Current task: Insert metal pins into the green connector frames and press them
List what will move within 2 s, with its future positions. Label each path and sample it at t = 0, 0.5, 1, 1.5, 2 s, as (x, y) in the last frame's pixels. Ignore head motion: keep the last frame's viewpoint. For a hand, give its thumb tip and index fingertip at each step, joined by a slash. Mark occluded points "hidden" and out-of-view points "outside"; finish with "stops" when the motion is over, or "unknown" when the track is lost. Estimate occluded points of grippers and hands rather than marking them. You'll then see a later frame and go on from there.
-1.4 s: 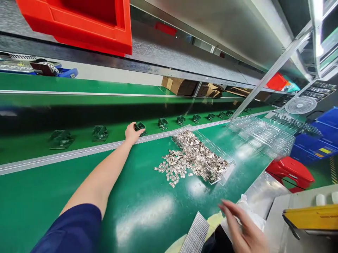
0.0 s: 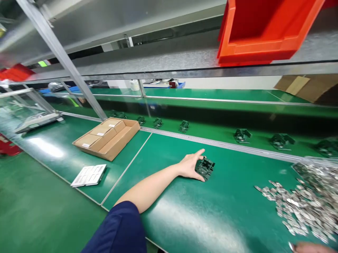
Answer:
green connector frame: (205, 168) (244, 218) outside outside outside
left hand: (207, 185)/(207, 151) outside/(245, 214) outside/(270, 251) outside outside

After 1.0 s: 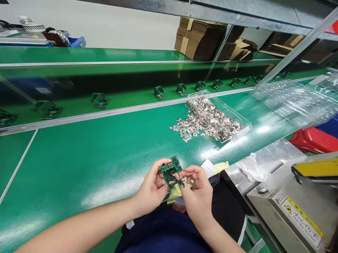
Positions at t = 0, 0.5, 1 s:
green connector frame: (172, 174) (173, 178) (174, 181)
left hand: (176, 182)/(171, 163) (172, 179)/(173, 167) (173, 181)/(173, 170)

